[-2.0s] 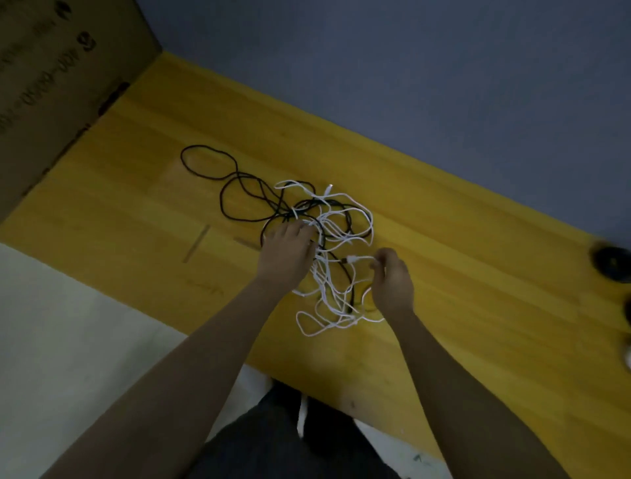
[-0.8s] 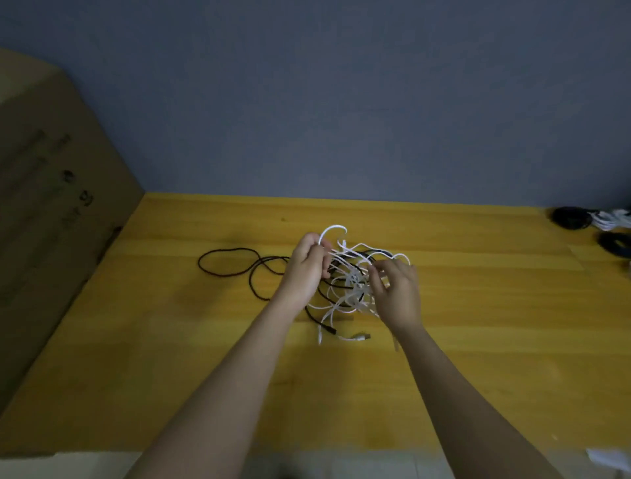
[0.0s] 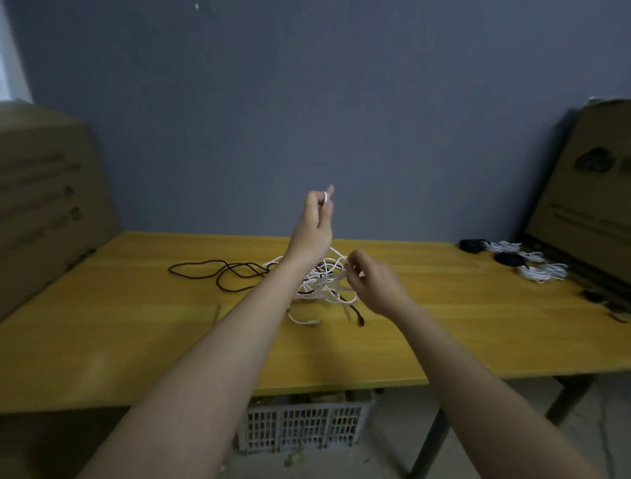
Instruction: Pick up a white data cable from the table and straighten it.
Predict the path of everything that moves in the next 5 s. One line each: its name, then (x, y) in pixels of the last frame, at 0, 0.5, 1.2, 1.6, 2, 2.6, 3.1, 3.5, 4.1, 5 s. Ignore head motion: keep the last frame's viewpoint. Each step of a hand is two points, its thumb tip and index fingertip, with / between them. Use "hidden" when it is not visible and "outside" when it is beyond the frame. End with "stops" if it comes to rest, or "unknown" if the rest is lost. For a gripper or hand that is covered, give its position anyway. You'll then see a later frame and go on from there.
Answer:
white data cable: (330, 259) (384, 289) (340, 199) (322, 211) (330, 233) (305, 216) (315, 215) (322, 219) (326, 211) (356, 164)
left hand: (329, 199)/(328, 209) (367, 220)/(348, 222) (321, 177)/(317, 184) (311, 189)/(309, 194) (320, 205)/(321, 215) (284, 176)/(290, 187) (313, 180)/(315, 191) (286, 160)/(292, 170) (278, 176)/(281, 188) (316, 158)/(317, 175)
right hand: (347, 266)/(350, 268) (363, 219)/(369, 216) (364, 217)/(353, 197) (342, 244)/(340, 229) (327, 216)/(325, 213) (381, 235)/(379, 235) (326, 207)/(316, 200) (332, 249)/(338, 260) (358, 234)/(358, 211) (392, 173)/(387, 190)

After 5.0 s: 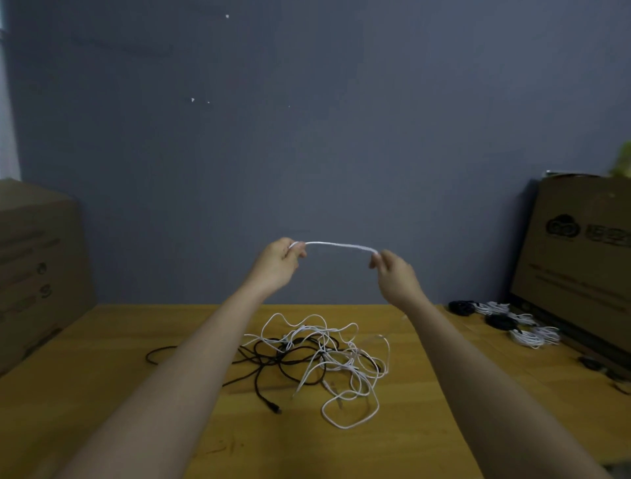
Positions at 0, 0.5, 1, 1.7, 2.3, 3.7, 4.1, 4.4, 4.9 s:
white data cable: (340, 245) (339, 189) (284, 324) (332, 298) (325, 262) (315, 337) (303, 333) (278, 330) (291, 361)
white data cable: hidden hidden hidden hidden hidden hidden hidden (344, 382) (335, 395)
left hand: (300, 240)/(302, 257) (315, 218)/(307, 242) (292, 265)/(294, 274) (308, 294)/(301, 316) (287, 257)/(286, 279) (313, 345)/(305, 358) (282, 315)/(289, 348) (291, 323)/(290, 330) (290, 354)/(272, 374)
right hand: (376, 252)/(372, 268) (366, 181)/(357, 202) (287, 350)/(288, 346) (344, 306)/(360, 323) (333, 283)/(334, 292) (317, 355)/(313, 360) (328, 367)/(333, 383) (288, 419)/(294, 424) (339, 370)/(332, 372)

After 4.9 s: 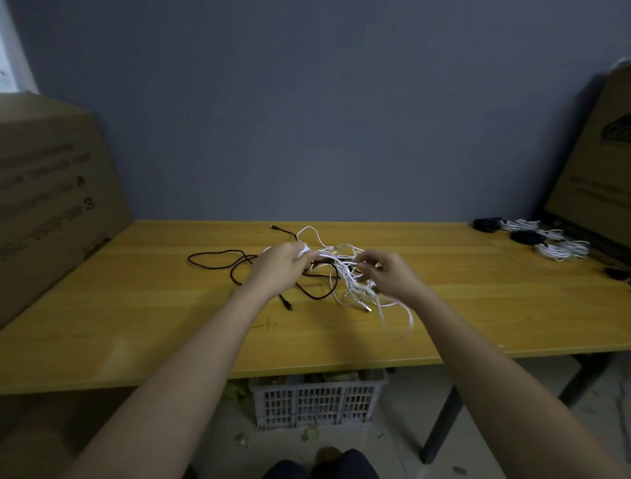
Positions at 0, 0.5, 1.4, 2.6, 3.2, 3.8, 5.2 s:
white data cable: (315, 255) (262, 214) (335, 189) (318, 205) (346, 176) (365, 38) (320, 141)
left hand: (314, 248)/(299, 266) (231, 200)/(242, 215) (312, 186)/(312, 215) (325, 203)/(300, 219) (348, 168)/(326, 188) (363, 32)/(368, 56) (345, 145)/(316, 164)
right hand: (360, 264)/(354, 266) (384, 280)/(377, 278) (379, 195)/(377, 188) (369, 229)/(366, 225) (405, 180)/(401, 185) (406, 83)/(394, 88) (362, 173)/(362, 176)

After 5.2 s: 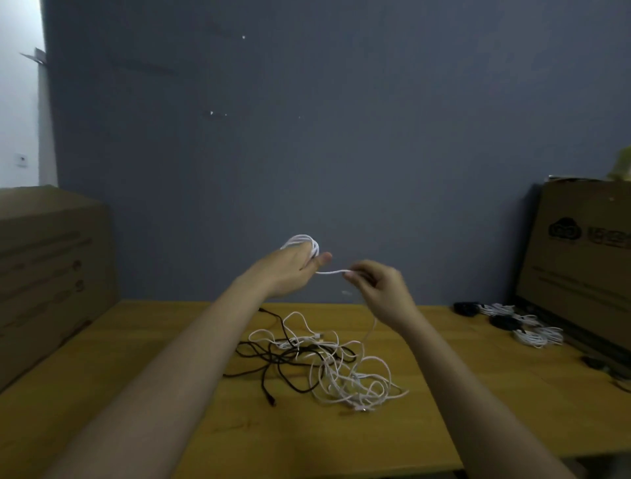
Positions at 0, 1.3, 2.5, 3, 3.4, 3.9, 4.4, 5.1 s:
white data cable: (308, 247) (303, 303) (318, 165) (322, 175) (331, 218) (320, 232) (329, 247) (306, 253)
left hand: (328, 252)/(304, 265) (326, 323)/(301, 324) (327, 169)/(317, 177) (330, 182)/(322, 190) (341, 230)/(337, 228) (329, 241)/(319, 250) (333, 233)/(332, 254) (320, 253)/(320, 257)
right hand: (344, 274)/(344, 276) (323, 332)/(321, 335) (375, 195)/(366, 203) (369, 200)/(357, 210) (374, 255)/(356, 259) (373, 245)/(366, 251) (343, 239)/(337, 244) (320, 298)/(313, 293)

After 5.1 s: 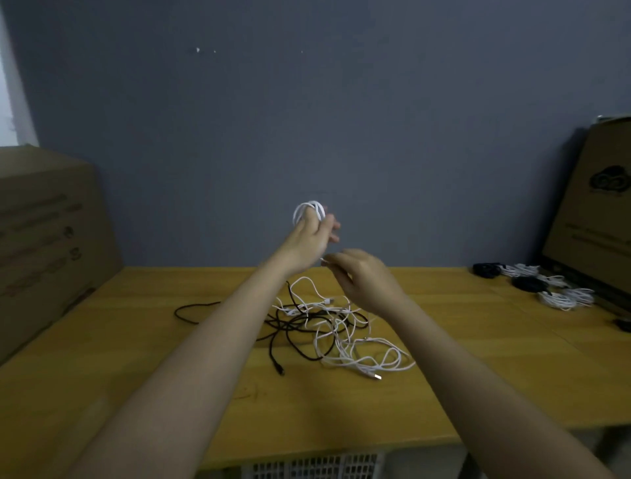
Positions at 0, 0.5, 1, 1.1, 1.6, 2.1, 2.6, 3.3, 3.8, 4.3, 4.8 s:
white data cable: (312, 212) (301, 240) (299, 233) (305, 233) (318, 250) (304, 243) (288, 274) (316, 248) (329, 256) (334, 281) (302, 270)
left hand: (328, 212)/(328, 217) (309, 236)/(300, 255) (305, 226)/(290, 246) (315, 227)/(299, 247) (332, 242)/(326, 267) (317, 240)/(328, 237) (311, 286)/(291, 287) (340, 261)/(326, 262) (353, 271)/(335, 273) (340, 263)/(329, 285) (322, 280)/(314, 285)
right hand: (329, 265)/(321, 258) (350, 271)/(348, 272) (357, 276)/(347, 262) (353, 265)/(350, 248) (345, 276)/(344, 276) (318, 311)/(315, 286) (363, 300)/(359, 277) (358, 316)/(343, 318) (356, 287)/(352, 293) (352, 280)/(353, 288) (326, 336)/(319, 326)

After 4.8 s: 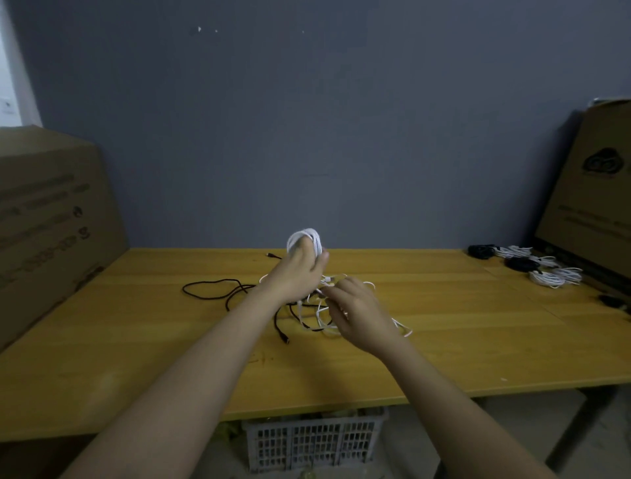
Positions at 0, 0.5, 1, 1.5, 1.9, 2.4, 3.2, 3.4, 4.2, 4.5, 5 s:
white data cable: (307, 242) (292, 267) (272, 267) (307, 268) (327, 280) (293, 260) (325, 301) (330, 295) (337, 272) (334, 247) (380, 183)
left hand: (325, 252)/(317, 257) (311, 273)/(286, 280) (284, 263)/(273, 280) (322, 266)/(303, 281) (334, 265)/(329, 288) (301, 253)/(310, 263) (326, 270)/(334, 320) (321, 257)/(329, 306) (335, 263)/(333, 261) (328, 242)/(328, 241) (379, 174)/(378, 181)
right hand: (329, 302)/(323, 294) (358, 299)/(364, 313) (371, 299)/(365, 300) (337, 279)/(327, 276) (336, 271)/(324, 280) (300, 325)/(301, 325) (337, 285)/(326, 294) (355, 271)/(323, 286) (343, 247)/(334, 260) (343, 229)/(332, 237) (391, 172)/(385, 176)

